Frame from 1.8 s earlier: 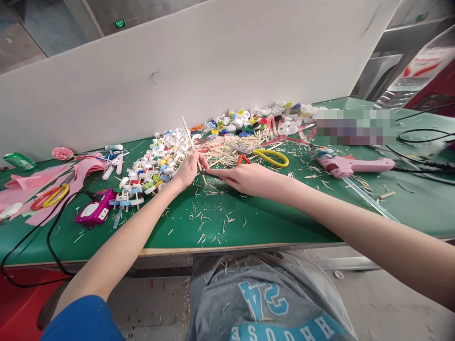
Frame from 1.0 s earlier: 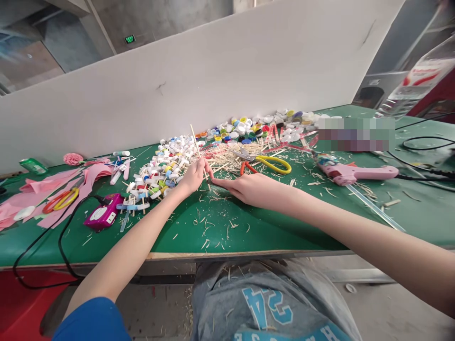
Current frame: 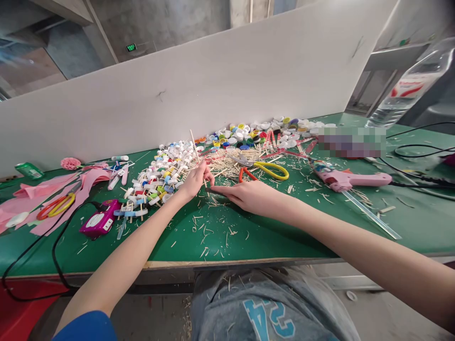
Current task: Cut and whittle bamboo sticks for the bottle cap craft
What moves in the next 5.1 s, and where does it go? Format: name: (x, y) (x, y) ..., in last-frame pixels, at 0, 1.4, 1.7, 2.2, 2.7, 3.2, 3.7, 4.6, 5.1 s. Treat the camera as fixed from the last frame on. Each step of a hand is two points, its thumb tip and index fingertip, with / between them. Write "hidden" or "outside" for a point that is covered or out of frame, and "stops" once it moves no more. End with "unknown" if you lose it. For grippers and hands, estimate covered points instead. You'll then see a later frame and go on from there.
long bamboo stick: (198, 159) (196, 160) (196, 158) (197, 160) (192, 161) (189, 158) (197, 158) hidden hidden
red utility knife: (229, 197) (228, 195) (228, 195) (228, 198) (233, 196) (237, 195) (248, 203) stops
left hand: (207, 161)/(205, 179) (204, 161)/(202, 178) (205, 162)/(202, 178) (205, 163)/(202, 179) (200, 158)/(205, 176) (202, 156)/(208, 175) (205, 157)/(206, 158) (215, 172)/(216, 171) (216, 172)/(214, 175)
right hand: (229, 195)/(213, 187) (226, 192)/(211, 185) (226, 193)/(212, 185) (230, 195)/(214, 189) (234, 192)/(218, 184) (228, 188)/(228, 180) (236, 173)/(240, 180) (248, 175)/(261, 167) (250, 176)/(265, 176)

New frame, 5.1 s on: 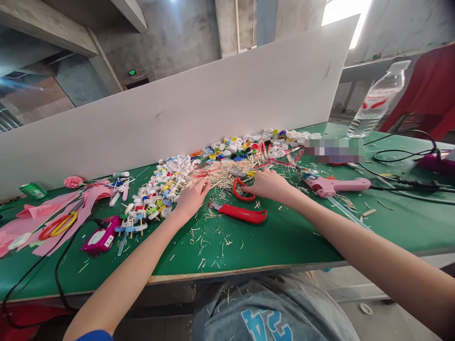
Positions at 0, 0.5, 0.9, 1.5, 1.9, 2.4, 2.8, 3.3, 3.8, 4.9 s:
long bamboo stick: hidden (203, 168) (198, 164) (205, 169) (208, 174) (208, 175) (209, 175) (207, 175) (207, 176) (205, 171)
scissors with red and yellow handles: (246, 182) (240, 159) (258, 157) (241, 181) (240, 180) (238, 182) stops
left hand: (210, 185)/(209, 187) (201, 176)/(204, 183) (198, 173)/(200, 180) (206, 174)/(207, 183) (211, 178)/(213, 185) (211, 179)/(214, 185) (211, 182)/(213, 185) (209, 182)/(211, 184) (208, 180)/(210, 182) (206, 176)/(207, 176)
right hand: (242, 187)/(257, 186) (242, 157)/(243, 167) (239, 155)/(249, 166) (229, 186)/(243, 183) (228, 189)/(241, 185) (225, 190)/(239, 185) (224, 188)/(240, 189) (223, 189)/(240, 192) (223, 187)/(241, 193) (224, 184)/(240, 189)

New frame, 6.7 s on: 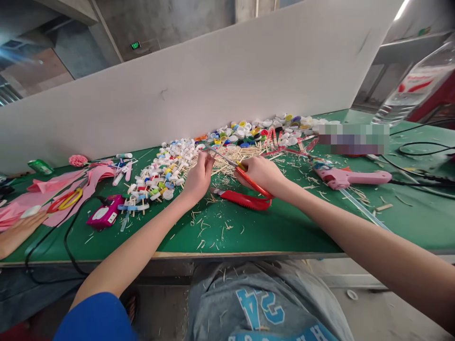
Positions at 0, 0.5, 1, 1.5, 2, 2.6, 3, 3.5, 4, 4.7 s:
long bamboo stick: (211, 154) (216, 166) (210, 158) (216, 165) (208, 159) hidden hidden hidden (217, 152) (217, 153)
scissors with red and yellow handles: (240, 170) (239, 174) (241, 170) (240, 172) (243, 170) (245, 164) stops
left hand: (212, 161)/(214, 161) (213, 171)/(214, 169) (214, 164)/(213, 165) (216, 171)/(217, 169) (212, 160)/(211, 155) (243, 158)/(220, 153) (244, 151)/(223, 150) (224, 150)/(218, 134) (215, 162)/(219, 156) (212, 163)/(214, 160)
right hand: (235, 172)/(243, 177) (235, 173)/(242, 176) (239, 169)/(245, 174) (235, 174)/(243, 175) (240, 170)/(248, 170) (248, 165)/(249, 164) (248, 164)/(249, 162) (244, 163)/(250, 161) (238, 165)/(249, 165) (238, 164)/(247, 171)

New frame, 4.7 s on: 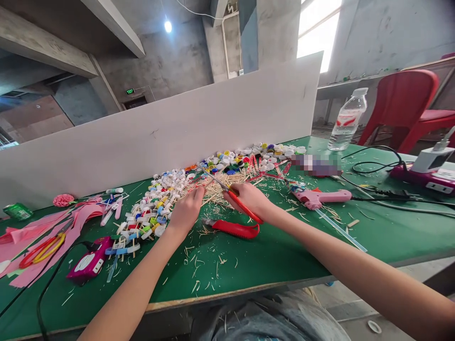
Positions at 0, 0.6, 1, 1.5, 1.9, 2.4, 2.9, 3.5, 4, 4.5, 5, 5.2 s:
left hand: (200, 195)/(202, 191) (204, 197)/(205, 194) (204, 190)/(194, 179) (221, 184)/(208, 186) (213, 182)/(204, 171) (205, 187)/(205, 187) (188, 185)/(190, 185) (208, 199)/(210, 198) (210, 198)/(211, 200) (203, 196)/(202, 189) (204, 197)/(204, 192) (204, 189)/(205, 187)
right hand: (223, 194)/(233, 201) (222, 195)/(232, 198) (227, 200)/(233, 194) (232, 200)/(234, 196) (224, 194)/(237, 195) (219, 195)/(235, 198) (233, 196)/(240, 191) (226, 195)/(230, 196) (227, 191)/(230, 195) (234, 198)/(234, 198) (242, 191)/(244, 196) (247, 192)/(249, 195)

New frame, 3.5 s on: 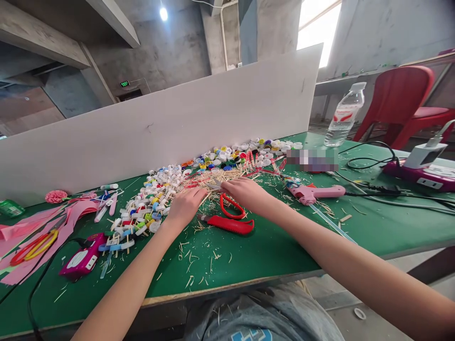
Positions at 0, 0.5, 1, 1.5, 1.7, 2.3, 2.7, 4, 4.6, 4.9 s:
red utility knife: (227, 224) (227, 224) (227, 224) (227, 224) (227, 224) (227, 224) (227, 224) (239, 205) (235, 211) (235, 213)
white bottle cap: hidden hidden hidden hidden hidden hidden hidden (191, 194) (205, 209) (205, 210)
left hand: (204, 194)/(206, 193) (205, 193)/(207, 195) (199, 191)/(198, 184) (200, 193)/(200, 188) (200, 184)/(201, 182) (213, 156)/(213, 156) (215, 156)/(215, 156) (189, 193)/(192, 192) (202, 206)/(206, 205) (206, 211)/(207, 208)
right hand: (222, 190)/(225, 191) (223, 187)/(225, 191) (230, 194)/(230, 193) (238, 187)/(240, 192) (243, 187)/(245, 191) (252, 192)/(252, 195) (252, 195)/(251, 200) (245, 210)/(247, 208) (231, 196)/(232, 197) (232, 197)/(232, 198)

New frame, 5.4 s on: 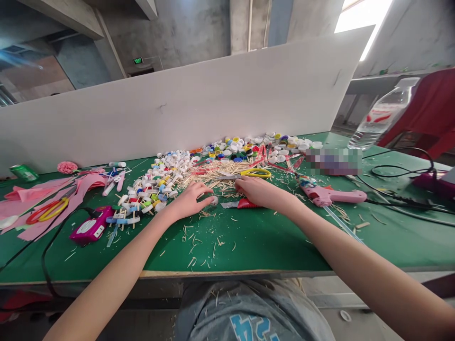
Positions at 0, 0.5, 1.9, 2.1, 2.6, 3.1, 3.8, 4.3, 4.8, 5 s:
left hand: (214, 198)/(214, 194) (219, 190)/(221, 179) (212, 183)/(209, 190) (213, 185)/(211, 191) (212, 186)/(212, 192) (212, 187)/(212, 192) (211, 186)/(211, 193) (213, 186)/(213, 192) stops
right hand: (241, 188)/(238, 192) (235, 187)/(232, 188) (193, 151)/(202, 167) (187, 151)/(197, 167) (187, 158)/(193, 173) (189, 162)/(192, 175) (192, 166)/(192, 177) unknown

